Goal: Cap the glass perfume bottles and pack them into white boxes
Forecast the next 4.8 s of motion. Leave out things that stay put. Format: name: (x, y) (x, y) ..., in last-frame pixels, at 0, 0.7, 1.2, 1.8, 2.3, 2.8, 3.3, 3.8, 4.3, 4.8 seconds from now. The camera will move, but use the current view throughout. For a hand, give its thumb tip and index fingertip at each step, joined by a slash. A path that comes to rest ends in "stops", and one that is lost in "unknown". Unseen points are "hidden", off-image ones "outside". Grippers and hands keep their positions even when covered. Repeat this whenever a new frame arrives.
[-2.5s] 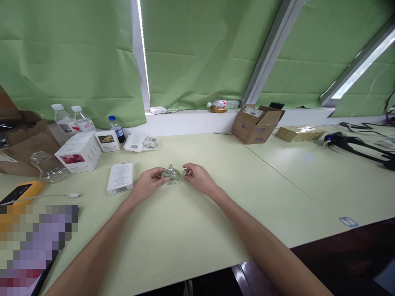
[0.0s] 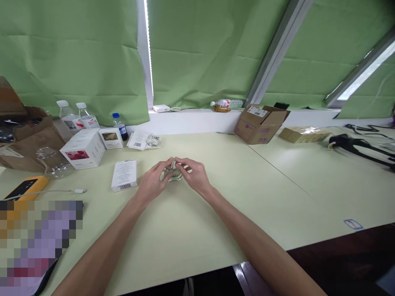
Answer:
round glass perfume bottle: (173, 173) (173, 172) (186, 164) (192, 163) stops
small silver perfume cap: (174, 163) (174, 163) (188, 154) stops
white perfume box with green picture: (125, 175) (125, 175) (125, 175) (143, 168) (178, 165) (178, 168) stops
left hand: (171, 174)/(173, 160) (172, 174)/(173, 161) (148, 161)/(140, 153) (149, 167)/(131, 153) (180, 175)/(161, 149) (170, 169)/(166, 157) (171, 169)/(168, 166) (167, 166)/(169, 166) (169, 168)/(166, 154) (168, 169)/(167, 155)
right hand: (179, 166)/(174, 162) (177, 175)/(175, 165) (190, 167)/(189, 159) (191, 163)/(186, 160) (180, 170)/(178, 166) (182, 171)/(183, 158) (185, 171)/(182, 159) (186, 168)/(181, 169) (186, 167)/(183, 155) (186, 168)/(182, 156)

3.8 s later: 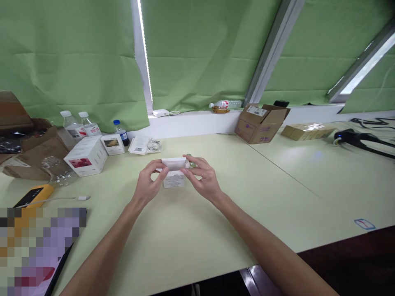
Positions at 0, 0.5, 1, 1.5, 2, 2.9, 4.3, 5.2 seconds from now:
round glass perfume bottle: (189, 166) (189, 166) (189, 166) (189, 166) (189, 166) (187, 167) (185, 161) (176, 169)
small silver perfume cap: (189, 156) (189, 156) (189, 156) (189, 156) (189, 156) (188, 157) (198, 157) (187, 168)
white perfume box with green picture: (174, 174) (174, 174) (174, 174) (174, 174) (174, 175) (169, 171) (166, 165) (169, 168)
left hand: (167, 170)/(169, 170) (169, 172)/(166, 159) (168, 173)/(167, 159) (168, 173)/(167, 160) (171, 176)/(167, 170) (166, 172)/(168, 168) (166, 174)/(171, 171) (170, 175)/(168, 161)
right hand: (186, 171)/(180, 173) (185, 170)/(182, 159) (185, 171)/(181, 159) (185, 171)/(181, 159) (182, 176)/(180, 172) (195, 166)/(188, 159) (190, 166)/(190, 157) (184, 175)/(181, 164)

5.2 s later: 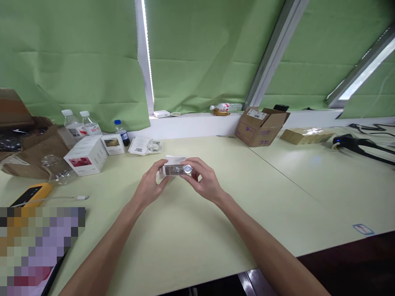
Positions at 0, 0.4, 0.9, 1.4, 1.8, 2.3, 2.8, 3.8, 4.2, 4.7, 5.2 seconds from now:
round glass perfume bottle: (177, 170) (177, 170) (176, 174) (174, 178) (173, 178) (173, 180) (173, 179) (172, 178) (171, 179) (171, 177) (174, 173)
small silver perfume cap: (188, 169) (188, 167) (184, 170) (184, 177) (182, 179) (181, 182) (181, 180) (178, 180) (177, 178) (176, 175) (175, 173)
white perfume box with green picture: (172, 169) (171, 170) (170, 174) (170, 175) (170, 175) (170, 176) (171, 175) (172, 177) stops
left hand: (170, 177)/(168, 162) (171, 178)/(168, 161) (175, 182)/(175, 172) (175, 182)/(173, 175) (176, 183)/(175, 175) (175, 183)/(175, 174) (175, 183)/(175, 174) (175, 183)/(176, 173) (176, 184)/(176, 172) (173, 184)/(176, 172) (175, 185)/(178, 176)
right hand: (185, 176)/(181, 166) (185, 176)/(182, 165) (182, 180)/(179, 170) (181, 185)/(177, 173) (181, 185)/(176, 175) (180, 187)/(174, 179) (181, 186)/(175, 177) (179, 190)/(175, 180) (179, 188)/(174, 180) (180, 185)/(174, 179) (183, 178)/(183, 165)

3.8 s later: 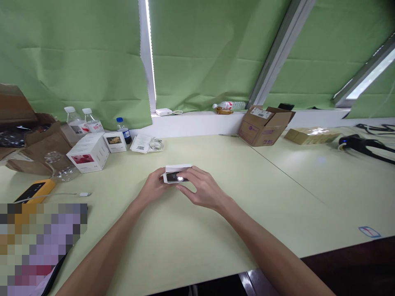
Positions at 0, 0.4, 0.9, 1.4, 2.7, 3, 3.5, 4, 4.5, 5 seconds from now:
left hand: (178, 182)/(178, 172) (178, 182)/(178, 171) (175, 182)/(178, 170) (178, 183)/(180, 174) (174, 168)/(177, 166) (173, 169)/(177, 167) (172, 169)/(177, 165) (171, 169)/(173, 167) (171, 168)/(175, 168) (174, 168)/(176, 165)
right hand: (181, 189)/(178, 178) (181, 186)/(176, 178) (183, 184)/(176, 177) (186, 177)/(186, 163) (188, 168)/(186, 174) (188, 167)/(187, 175) (188, 167)/(185, 173) (189, 168)/(184, 173) (188, 167)/(185, 173) (187, 167)/(182, 171)

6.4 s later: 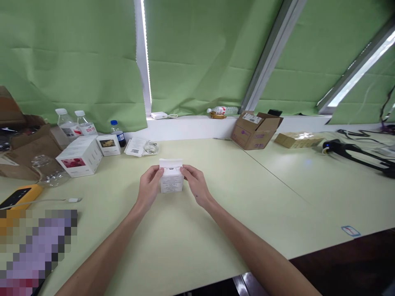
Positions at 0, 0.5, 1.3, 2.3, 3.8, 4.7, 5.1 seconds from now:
left hand: (163, 170)/(166, 168) (165, 170)/(166, 164) (168, 178)/(171, 169) (164, 180)/(169, 168) (164, 174)/(167, 169) stops
right hand: (183, 169)/(177, 168) (183, 170)/(180, 160) (179, 176)/(175, 167) (182, 177)/(176, 166) (183, 173)/(177, 166) stops

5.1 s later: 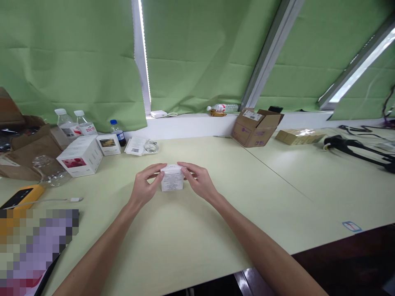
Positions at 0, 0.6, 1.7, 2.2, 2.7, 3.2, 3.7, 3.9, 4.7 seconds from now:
right hand: (184, 170)/(177, 165) (184, 170)/(178, 164) (184, 167)/(177, 166) (184, 168)/(177, 170) (179, 170)/(176, 170) (182, 169)/(176, 172) (185, 166)/(181, 168) (186, 167)/(187, 175) (180, 172)/(176, 170)

